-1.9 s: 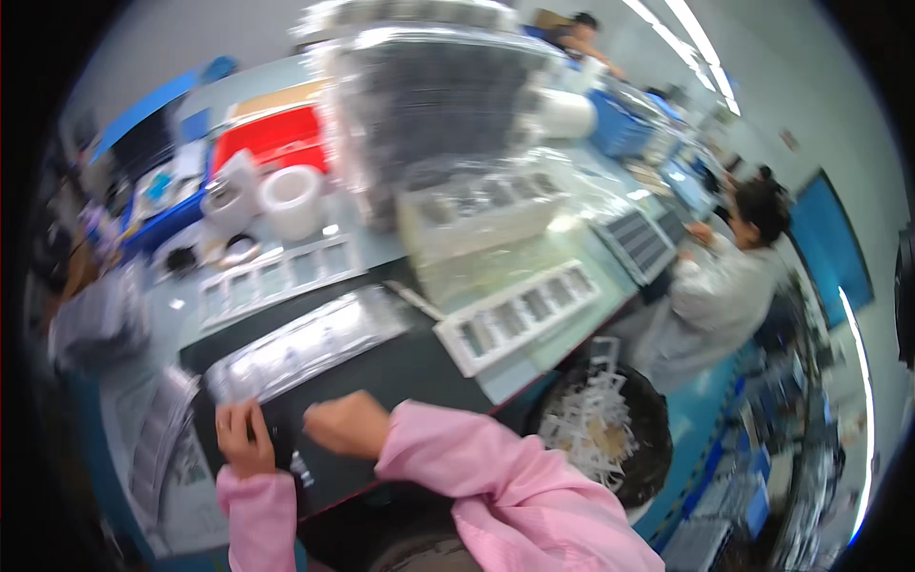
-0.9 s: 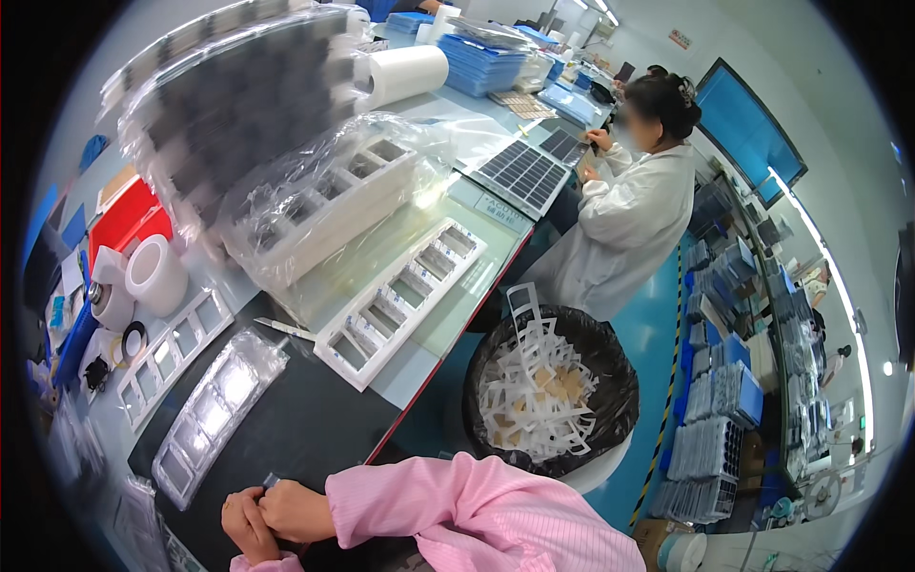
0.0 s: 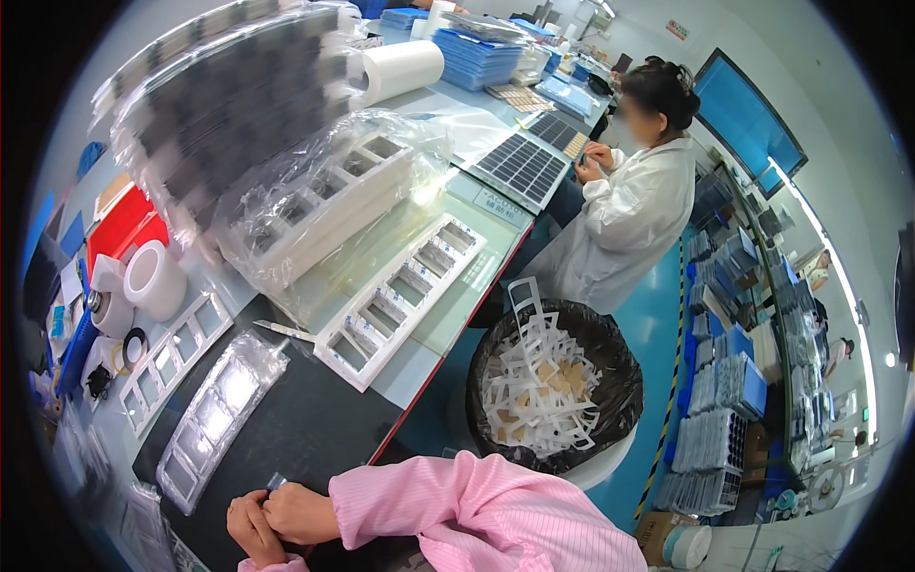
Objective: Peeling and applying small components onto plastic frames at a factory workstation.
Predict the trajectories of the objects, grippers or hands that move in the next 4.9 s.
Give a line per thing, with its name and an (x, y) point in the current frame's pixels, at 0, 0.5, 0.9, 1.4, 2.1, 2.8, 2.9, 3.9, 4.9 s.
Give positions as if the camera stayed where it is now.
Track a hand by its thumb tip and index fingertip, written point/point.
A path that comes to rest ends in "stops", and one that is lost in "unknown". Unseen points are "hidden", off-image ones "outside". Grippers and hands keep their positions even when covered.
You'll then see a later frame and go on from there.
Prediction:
left hand: (248, 501)/(262, 500) (249, 501)/(263, 500) (249, 500)/(262, 498) (250, 500)/(263, 498) (264, 498)/(254, 481) (254, 499)/(262, 494) stops

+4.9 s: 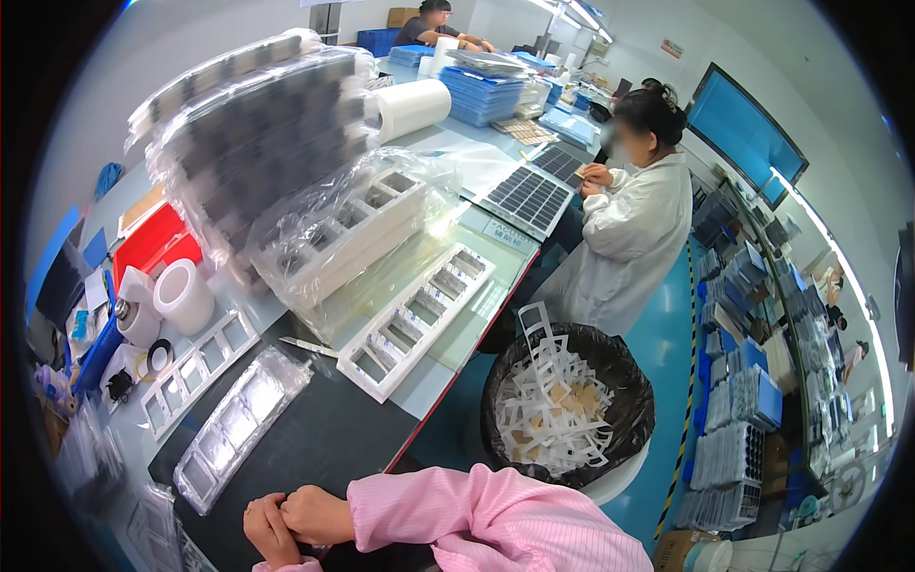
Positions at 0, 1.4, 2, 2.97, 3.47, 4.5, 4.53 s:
clear strip with four white-bordered windows: hidden (164, 541) (172, 537) (288, 509) (279, 508) (283, 502) (283, 502)
small clear plastic plate: hidden (289, 536) (289, 536) (289, 536) (260, 533) (238, 530) (238, 530)
left hand: (268, 502)/(280, 503) (180, 521)/(151, 510) (168, 531)/(135, 509) (277, 544)/(250, 527) (244, 538)/(220, 527) (351, 476)/(342, 463) (351, 475)/(343, 464)
right hand: (293, 532)/(294, 524) (327, 493)/(336, 486) (310, 504)/(321, 493) (316, 460)/(324, 453) (321, 441)/(336, 432) (367, 458)/(356, 453) (367, 459)/(356, 453)

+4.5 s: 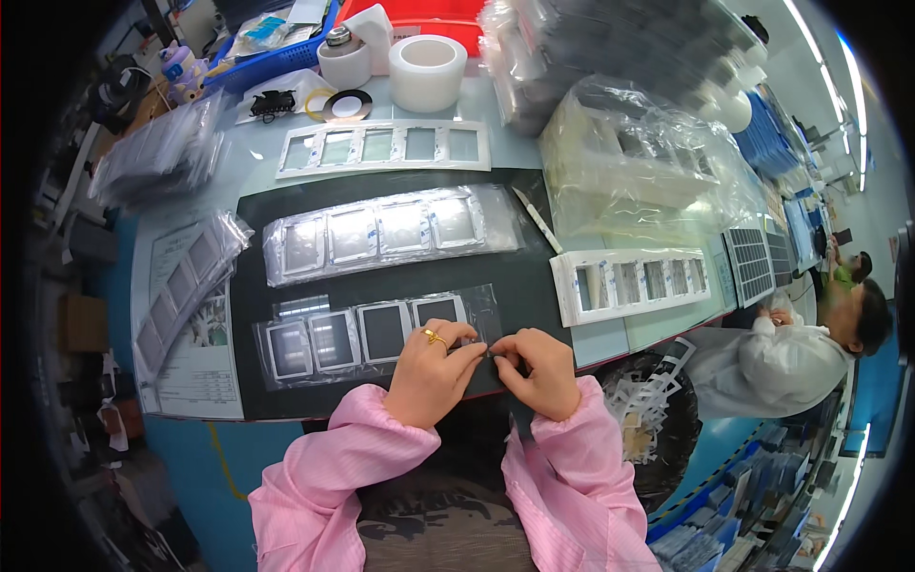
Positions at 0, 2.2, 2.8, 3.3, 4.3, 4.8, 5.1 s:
long clear protective film: hidden hidden hidden (384, 331) (310, 348) (225, 361) (213, 370)
left hand: (473, 363)/(480, 350) (474, 362)/(477, 355) (475, 359)/(481, 353) (445, 322)/(447, 319) (288, 315)/(294, 318) (146, 363)/(153, 365) (146, 359)/(146, 351)
right hand: (502, 361)/(500, 350) (490, 361)/(495, 356) (491, 358)/(495, 357) (484, 353)/(496, 352) (488, 306)/(500, 312) stops

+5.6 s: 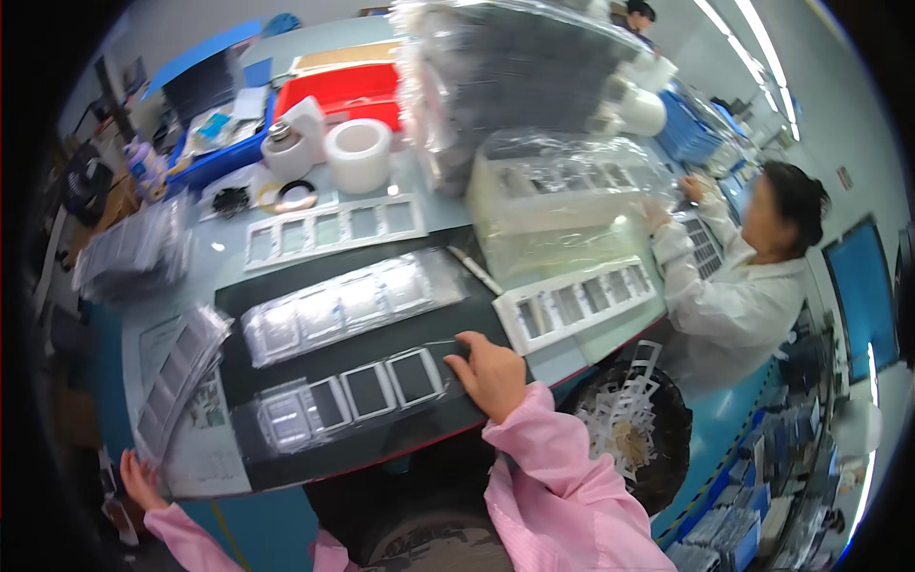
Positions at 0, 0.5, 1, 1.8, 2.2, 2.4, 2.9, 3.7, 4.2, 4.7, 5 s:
white five-window adhesive backing sheet: (578, 302) (578, 302) (578, 302) (578, 302) (578, 302) (578, 302) (578, 302) (579, 300) (638, 292) (453, 464) (423, 445)
left hand: (124, 461)/(121, 453) (310, 456)/(315, 457) (445, 446)/(441, 442) (443, 447)/(435, 450) (440, 445)/(433, 449) (438, 446)/(431, 449) (439, 443)/(430, 449) (436, 444)/(430, 449) (443, 444)/(433, 450) (441, 451)/(458, 424) (408, 424)/(421, 422)
right hand: (448, 357)/(460, 338) (504, 351)/(506, 346) (631, 289)/(629, 287) (640, 289)/(640, 292) (635, 284)/(643, 286) (638, 280)/(645, 282) (644, 277)/(647, 278) (646, 273)/(647, 279) (701, 297)/(697, 301) (514, 430)/(517, 429) (447, 430)/(447, 423)

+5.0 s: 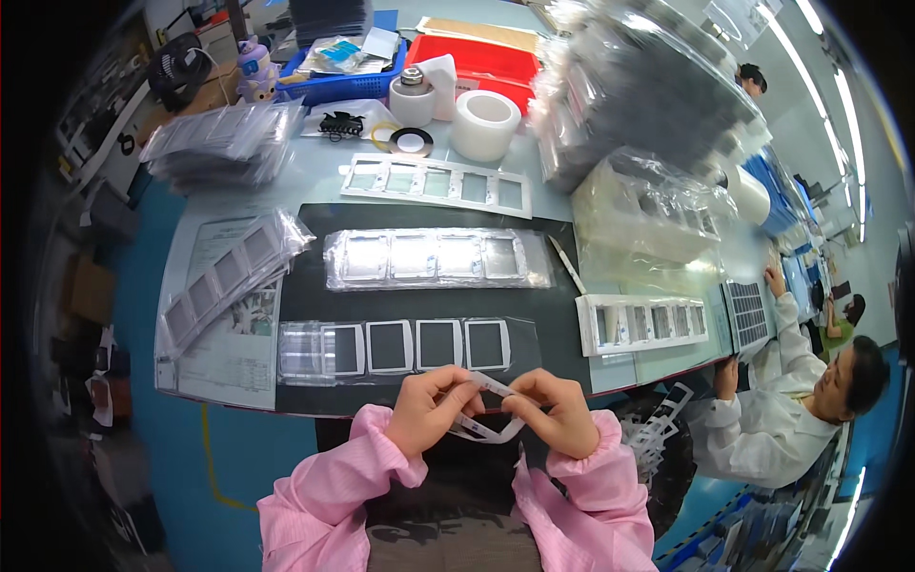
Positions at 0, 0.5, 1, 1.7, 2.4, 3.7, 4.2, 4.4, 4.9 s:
white five-window adhesive backing sheet: (483, 409) (490, 419) (392, 395) (465, 422) hidden (485, 420) (492, 421) (491, 419) (477, 406)
thin adhesive frame with blue print: hidden hidden (545, 437) (489, 344) stops
left hand: (473, 386)/(483, 388) (480, 402)/(490, 406) (375, 361)/(385, 375) (471, 398)/(468, 377) unknown
right hand: (510, 402)/(511, 395) (506, 410)/(497, 392) (556, 422)/(566, 411) (506, 345)/(513, 327) (506, 345)/(513, 328) (505, 343)/(511, 327) (515, 337)/(514, 324) (517, 334)/(515, 321) (511, 329)/(511, 319)

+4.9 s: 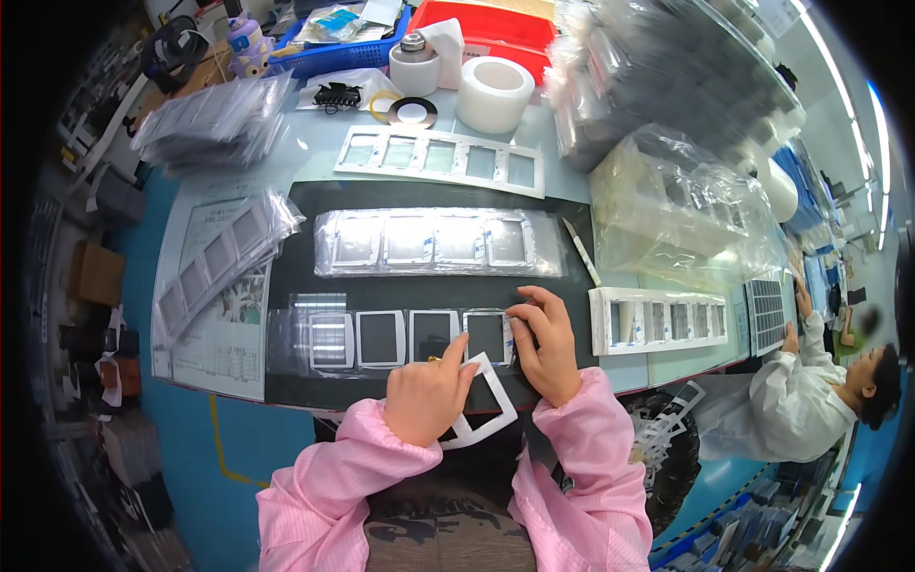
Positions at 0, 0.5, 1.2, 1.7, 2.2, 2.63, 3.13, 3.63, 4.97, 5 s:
white five-window adhesive backing sheet: (473, 405) (477, 398) (492, 422) (475, 434) (477, 428) (470, 432) (466, 430) (454, 437) (382, 400) (365, 394)
left hand: (473, 368)/(463, 337) (475, 360)/(463, 328) (476, 410)/(475, 388) (461, 420)/(464, 395) (473, 418)/(471, 396) (477, 405)/(472, 392) (468, 394)/(467, 389) (410, 406)/(407, 396) (361, 373)/(375, 387) (336, 369)/(351, 384)
right hand: (514, 323)/(514, 312) (519, 323)/(516, 308) (497, 406)/(486, 402) (475, 435)/(483, 437) (494, 401)/(496, 425) (506, 385)/(473, 416) (483, 393)/(490, 417) (506, 398)/(506, 407) (475, 453)/(466, 446) (480, 465)/(475, 459)

